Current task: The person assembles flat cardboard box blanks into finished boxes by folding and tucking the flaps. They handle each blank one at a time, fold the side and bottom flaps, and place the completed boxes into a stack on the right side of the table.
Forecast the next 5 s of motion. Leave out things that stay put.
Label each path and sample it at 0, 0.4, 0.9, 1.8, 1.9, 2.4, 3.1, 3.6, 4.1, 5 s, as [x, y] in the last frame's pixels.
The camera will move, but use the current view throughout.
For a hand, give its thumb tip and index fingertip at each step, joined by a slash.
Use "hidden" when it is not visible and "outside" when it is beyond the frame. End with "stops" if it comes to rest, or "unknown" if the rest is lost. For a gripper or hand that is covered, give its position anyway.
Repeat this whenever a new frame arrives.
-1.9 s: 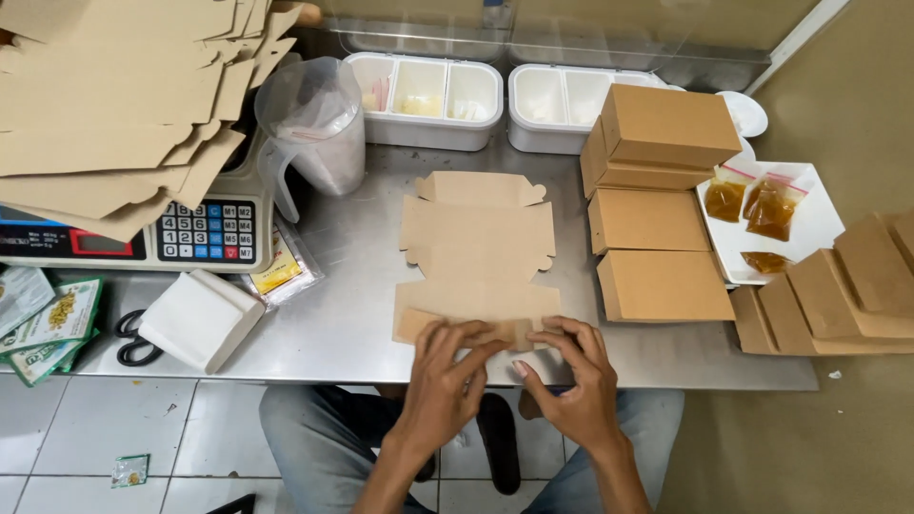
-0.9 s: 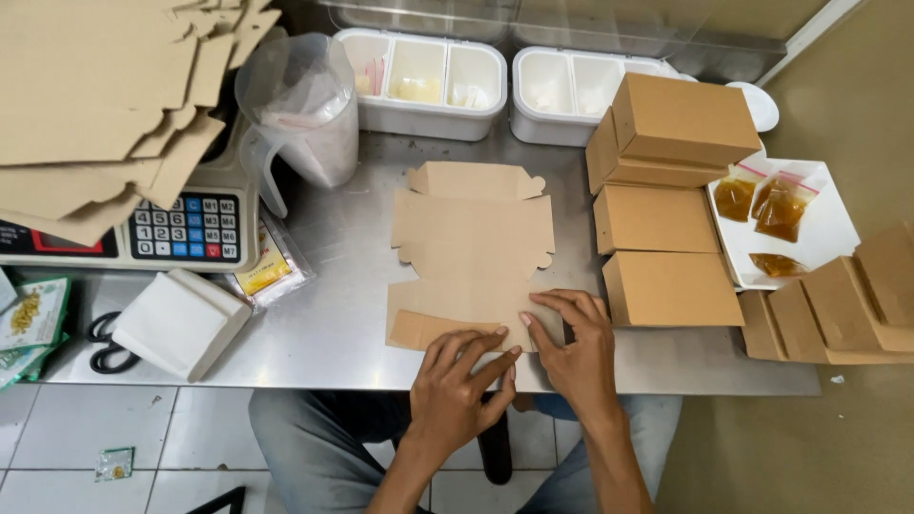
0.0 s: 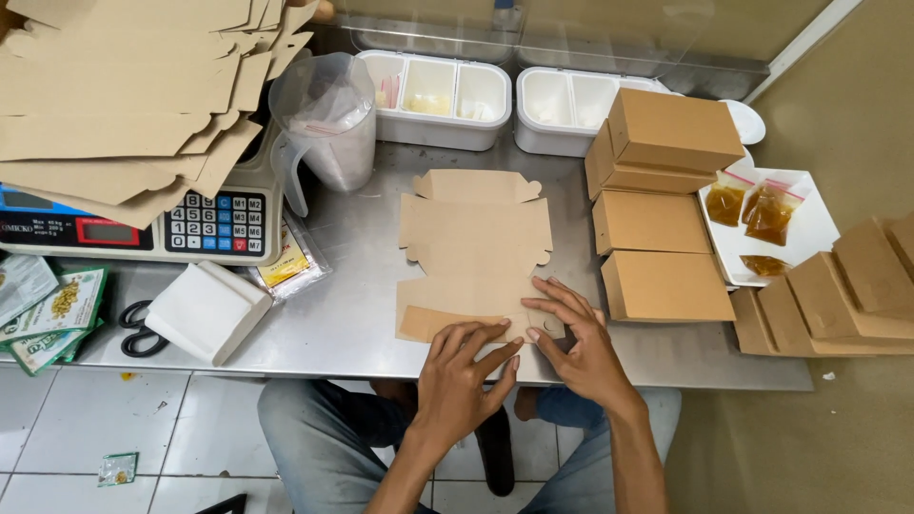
left hand: [517, 355]/[522, 342] [517, 360]/[522, 347] [427, 337]/[403, 303] [415, 336]/[424, 315] [416, 337]/[420, 292] [422, 337]/[403, 271] [424, 316]/[396, 261] [419, 334]/[393, 263] [425, 333]/[396, 261] [424, 354]/[445, 348]
right hand: [528, 332]/[518, 305] [530, 314]/[520, 299] [521, 329]/[483, 285] [494, 337]/[438, 330] [496, 338]/[436, 329] [495, 335]/[433, 327] [496, 334]/[439, 327] [496, 334]/[438, 325] [496, 335]/[437, 324] [532, 351]/[519, 341]

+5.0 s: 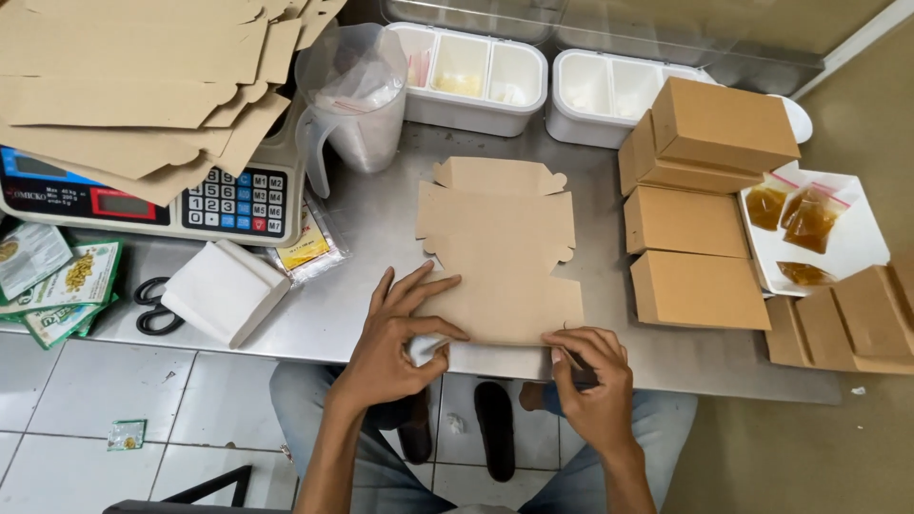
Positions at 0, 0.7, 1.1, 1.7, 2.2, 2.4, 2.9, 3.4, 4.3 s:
left hand: [445, 349]/[468, 344] [451, 358]/[461, 374] [446, 354]/[461, 363] [529, 319]/[512, 241] [516, 330]/[516, 246] [518, 324]/[518, 244] [514, 334]/[520, 245] [516, 340]/[539, 270] [521, 325]/[532, 285]
right hand: [556, 352]/[543, 340] [571, 364]/[588, 325] [561, 350]/[557, 317] [563, 343]/[549, 325] [532, 338]/[558, 264] [532, 324]/[562, 258] [535, 297]/[567, 241] [539, 280]/[568, 243] [542, 334]/[567, 251]

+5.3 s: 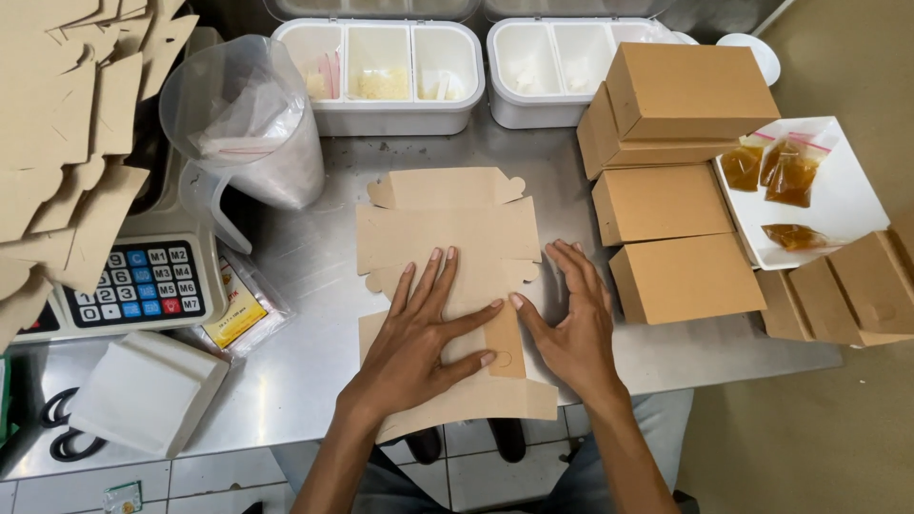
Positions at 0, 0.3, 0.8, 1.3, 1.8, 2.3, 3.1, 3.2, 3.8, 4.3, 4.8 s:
right hand: [515, 298]/[547, 244] [517, 350]/[537, 260] [520, 377]/[535, 264] [517, 354]/[539, 259] [515, 319]/[547, 251] [512, 297]/[547, 246] [522, 357]/[542, 257] [524, 373]/[542, 261] [520, 371]/[540, 259] [514, 340]/[543, 254] [512, 307]/[547, 248]

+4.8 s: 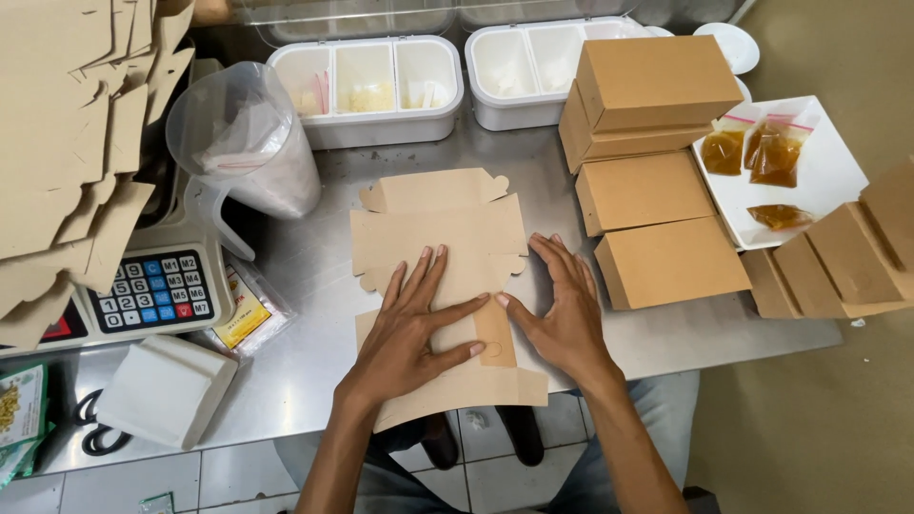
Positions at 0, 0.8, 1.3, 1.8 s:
left hand: [487, 353]/[490, 303] [377, 321]/[379, 296] [379, 355]/[355, 315] [376, 359]/[353, 318]
right hand: [497, 299]/[530, 241] [503, 299]/[534, 245] [502, 311]/[527, 254] [513, 377]/[512, 273]

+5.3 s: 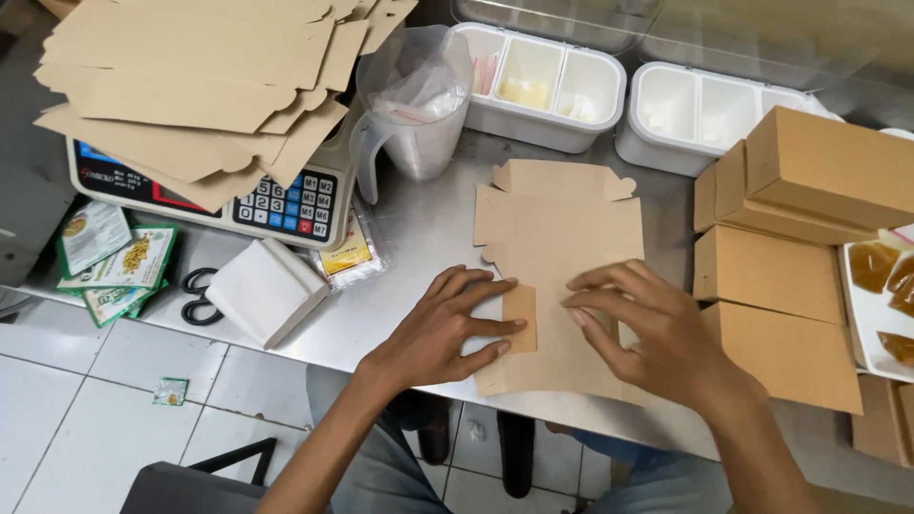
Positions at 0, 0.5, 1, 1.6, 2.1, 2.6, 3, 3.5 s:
flat cardboard box blank: [560, 274] [573, 256] [562, 257] [566, 271] stops
left hand: [505, 345]/[524, 328] [521, 314]/[527, 254] [508, 335]/[528, 226] [511, 333]/[533, 240] [516, 300]/[513, 255] [516, 277]/[503, 250] [514, 291]/[512, 253] [510, 347]/[521, 262]
right hand: [579, 316]/[571, 302] [542, 232]/[527, 233] [518, 277]/[517, 217] [516, 286]/[519, 222] [519, 286]/[525, 220] [519, 285]/[525, 220] [520, 281]/[524, 219] [524, 278]/[524, 218]

